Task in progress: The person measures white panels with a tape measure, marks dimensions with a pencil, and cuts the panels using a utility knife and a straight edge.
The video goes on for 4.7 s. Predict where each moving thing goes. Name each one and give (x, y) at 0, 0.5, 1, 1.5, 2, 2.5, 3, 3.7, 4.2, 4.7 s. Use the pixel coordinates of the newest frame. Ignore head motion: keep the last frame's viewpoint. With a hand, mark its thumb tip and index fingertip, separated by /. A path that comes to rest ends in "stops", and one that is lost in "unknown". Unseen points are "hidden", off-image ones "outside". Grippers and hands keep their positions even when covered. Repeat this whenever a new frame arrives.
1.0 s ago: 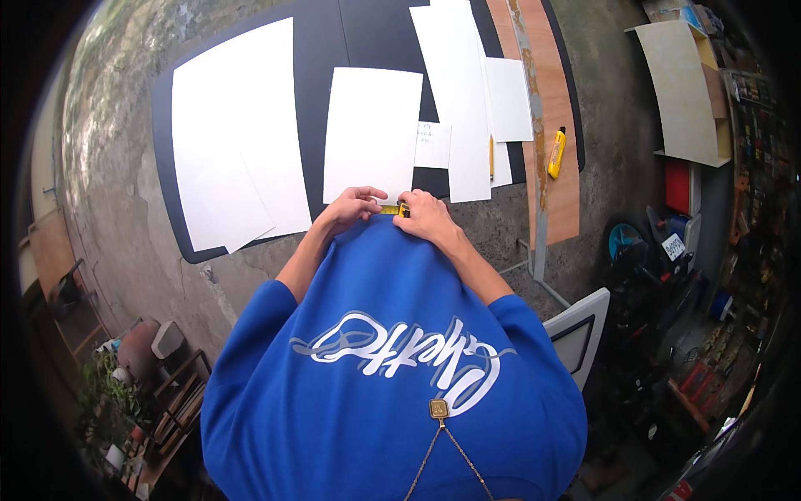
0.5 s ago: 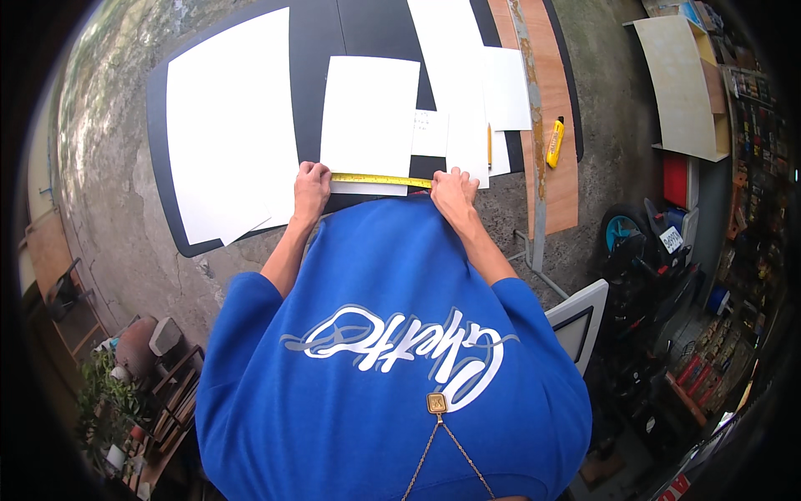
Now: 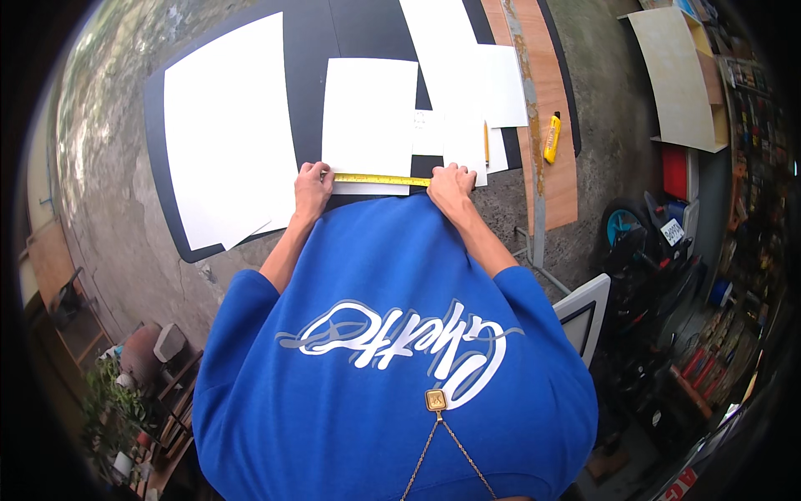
yellow and black tape measure: (431, 184) (459, 189) (470, 223) (466, 228) (446, 184) (489, 193) (429, 175) (311, 350) (315, 381) (315, 428)
small white rectangular panel: (369, 125) (369, 125) (368, 130) (333, 110) (369, 100) (386, 122) (340, 273) (293, 351) (299, 369) (308, 426)
left hand: (330, 172)/(327, 170) (311, 135)/(293, 127) (369, 109)/(380, 55) (313, 78)/(317, 65) (313, 143)/(313, 132) (341, 156)/(339, 147) (341, 287)/(294, 314) (330, 341)/(306, 341) (317, 381)/(316, 373) (307, 426)/(318, 427)
right hand: (438, 182)/(441, 180) (455, 173)/(456, 174) (474, 207)/(473, 210) (472, 207)/(468, 209) (456, 155)/(447, 157) (493, 167)/(486, 168) (424, 146)/(408, 132) (286, 361)/(283, 344) (295, 387)/(292, 371) (248, 336)/(246, 324)

